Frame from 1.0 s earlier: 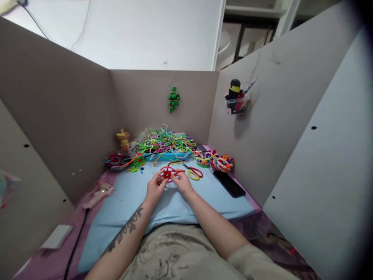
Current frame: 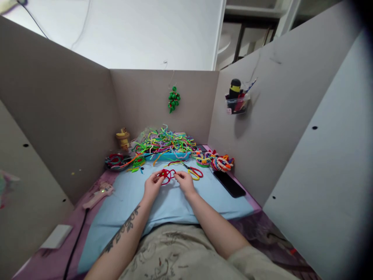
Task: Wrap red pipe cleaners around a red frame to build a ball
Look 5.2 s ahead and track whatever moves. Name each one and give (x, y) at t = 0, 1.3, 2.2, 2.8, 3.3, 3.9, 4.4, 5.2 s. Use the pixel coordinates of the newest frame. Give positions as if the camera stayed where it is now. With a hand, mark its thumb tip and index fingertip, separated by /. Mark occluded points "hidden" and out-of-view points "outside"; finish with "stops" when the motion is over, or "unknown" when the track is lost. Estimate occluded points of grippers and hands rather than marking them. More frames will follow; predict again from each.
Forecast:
left hand: (165, 176)/(163, 171) (168, 177)/(166, 173) (165, 177)/(163, 172) (166, 177)/(165, 173) (167, 178)/(166, 174) (169, 179)/(167, 174) stops
right hand: (175, 174)/(175, 176) (171, 178)/(173, 167) (163, 190)/(163, 192) (172, 177)/(170, 178) (171, 177)/(171, 177) (172, 176)/(171, 176) (171, 178)/(171, 180) (179, 172)/(178, 171)

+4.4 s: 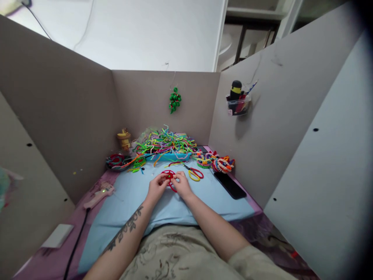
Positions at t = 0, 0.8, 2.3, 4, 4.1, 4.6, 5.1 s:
right hand: (171, 179)/(172, 181) (179, 173)/(178, 172) (176, 174)/(176, 175) unknown

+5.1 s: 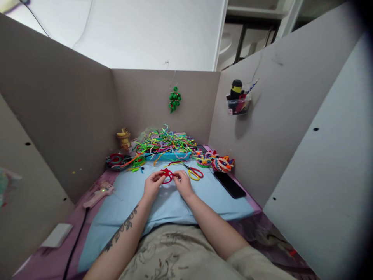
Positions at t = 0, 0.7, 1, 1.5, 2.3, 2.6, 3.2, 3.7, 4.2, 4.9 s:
left hand: (166, 176)/(164, 172) (168, 178)/(167, 174) (167, 177)/(166, 173) (167, 177)/(166, 174) (167, 177)/(166, 173) (167, 176)/(165, 173) (166, 175)/(165, 173) (171, 181)/(170, 178) (169, 178)/(167, 180) (167, 175)/(163, 167)
right hand: (174, 177)/(172, 176) (172, 177)/(174, 174) (171, 179)/(171, 178) (171, 180)/(169, 181) (172, 176)/(175, 174) (171, 177)/(172, 176) (168, 181)/(167, 182) (174, 177)/(175, 178) (171, 179)/(168, 180) (167, 184)/(162, 184)

